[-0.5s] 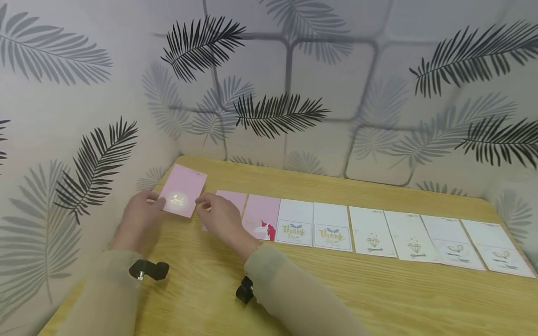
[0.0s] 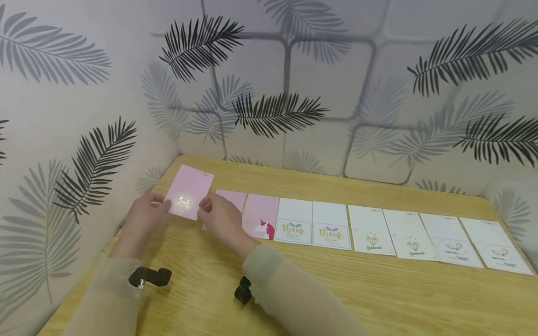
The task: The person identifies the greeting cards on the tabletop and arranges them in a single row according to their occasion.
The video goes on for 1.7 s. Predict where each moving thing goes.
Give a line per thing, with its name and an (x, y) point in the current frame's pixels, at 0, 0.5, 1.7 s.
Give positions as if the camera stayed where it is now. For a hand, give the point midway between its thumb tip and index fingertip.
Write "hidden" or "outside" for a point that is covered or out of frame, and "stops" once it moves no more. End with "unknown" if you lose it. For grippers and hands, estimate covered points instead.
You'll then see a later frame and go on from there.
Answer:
pink greeting card with round gold emblem: (188, 192) (189, 197) (190, 204)
left hand: (177, 197) (178, 204) (179, 212)
right hand: (207, 205) (205, 212) (205, 223)

